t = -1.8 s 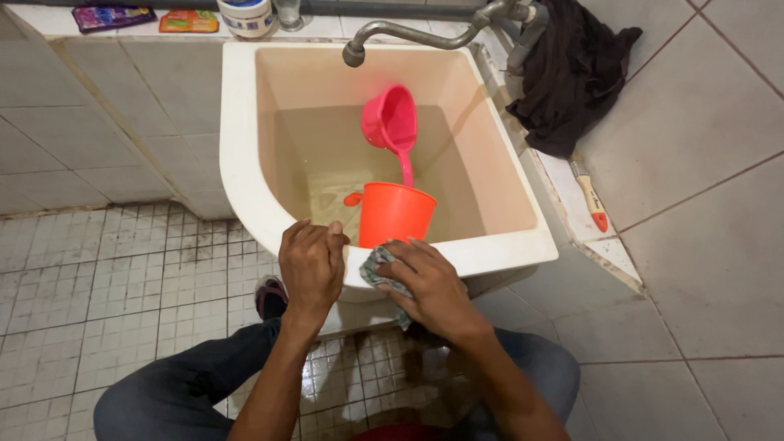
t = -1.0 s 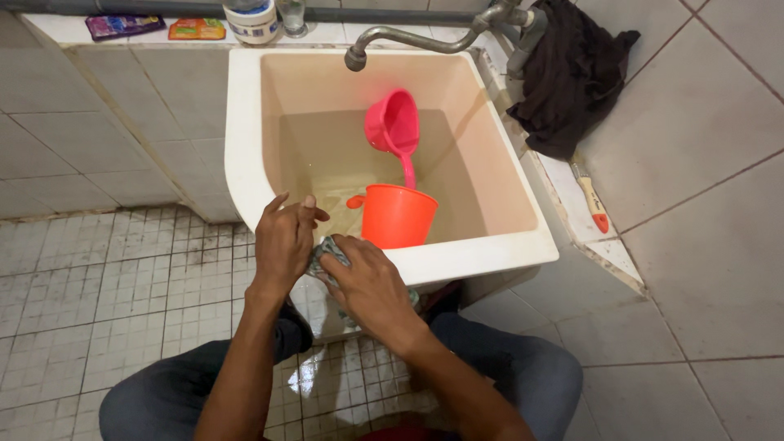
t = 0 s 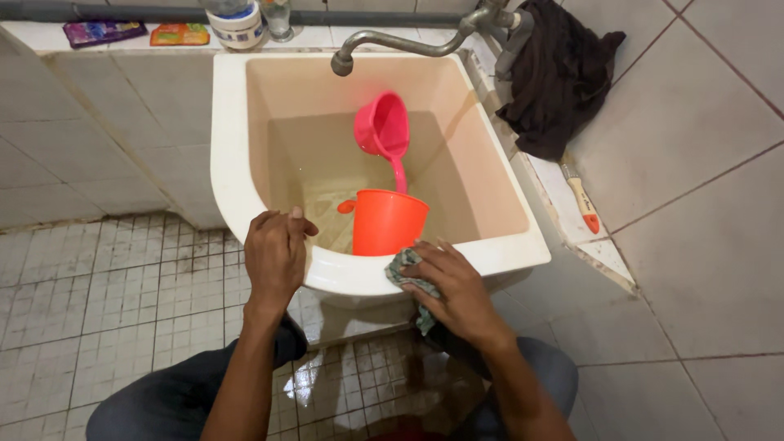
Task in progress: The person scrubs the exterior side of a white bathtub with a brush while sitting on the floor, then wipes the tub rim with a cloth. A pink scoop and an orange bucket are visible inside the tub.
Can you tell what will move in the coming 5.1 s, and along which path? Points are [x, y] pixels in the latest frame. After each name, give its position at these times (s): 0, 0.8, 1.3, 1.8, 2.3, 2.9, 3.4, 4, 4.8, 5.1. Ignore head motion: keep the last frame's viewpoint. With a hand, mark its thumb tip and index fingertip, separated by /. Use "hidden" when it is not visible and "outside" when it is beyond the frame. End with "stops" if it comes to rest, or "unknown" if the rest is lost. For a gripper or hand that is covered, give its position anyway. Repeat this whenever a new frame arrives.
grey-green patterned cloth: [407, 269] [328, 271] [334, 273] [388, 274] [339, 275] [304, 271] [364, 273] [324, 267] [367, 271] [386, 272]
left hand: [295, 208]/[311, 235] [296, 209]/[310, 234] [295, 210]/[310, 236] [295, 210]/[311, 236] [294, 209]/[309, 234] [258, 205]/[293, 214] [286, 210]/[302, 229] [288, 211]/[299, 240] stops
right hand: [408, 289]/[406, 271] [331, 295]/[329, 273] [338, 295]/[336, 274] [388, 294]/[387, 276] [344, 297]/[341, 276] [295, 286]/[302, 266] [365, 294]/[360, 272] [322, 289]/[323, 269] [365, 290]/[363, 270] [387, 293]/[385, 273]

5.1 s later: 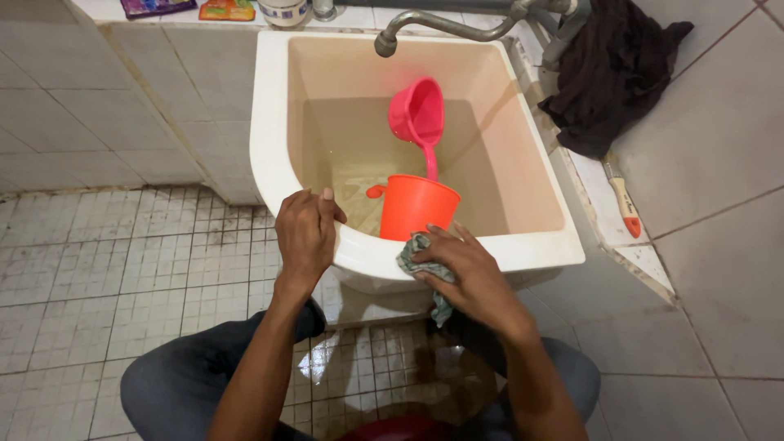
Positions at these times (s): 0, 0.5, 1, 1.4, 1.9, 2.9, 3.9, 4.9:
grey-green patterned cloth: [420, 258] [377, 256] [382, 252] [424, 254] [472, 253] [564, 242] [569, 211] [564, 209]
left hand: [325, 190]/[337, 222] [327, 192]/[338, 223] [337, 191]/[343, 216] [405, 223]/[400, 230] [451, 232]/[444, 242] [529, 243]/[518, 233] [557, 233]/[539, 221] [545, 216]/[539, 215]
right hand: [420, 279]/[419, 259] [377, 280]/[377, 258] [381, 268]/[371, 239] [418, 271]/[418, 242] [466, 266]/[465, 241] [558, 251]/[562, 227] [562, 189]/[563, 177] [552, 174]/[555, 166]

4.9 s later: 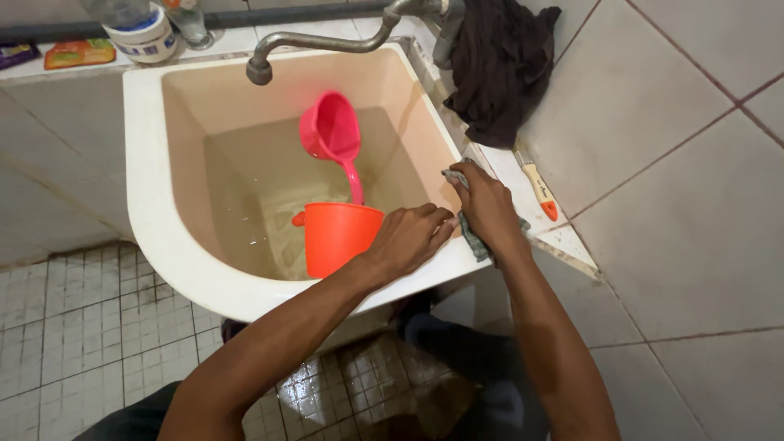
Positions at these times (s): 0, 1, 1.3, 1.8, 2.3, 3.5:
grey-green patterned cloth: [470, 211] [469, 216] [464, 206] [453, 184] [442, 166] [439, 158]
left hand: [450, 224]/[447, 221] [449, 218]/[443, 216] [447, 216]/[443, 214] [442, 212]/[440, 209] [442, 207]/[436, 210] [435, 200]/[431, 202]
right hand: [451, 179]/[454, 169] [451, 186]/[453, 175] [446, 172]/[447, 162] [433, 145]/[436, 139] [424, 127]/[428, 120] [420, 116]/[425, 112]

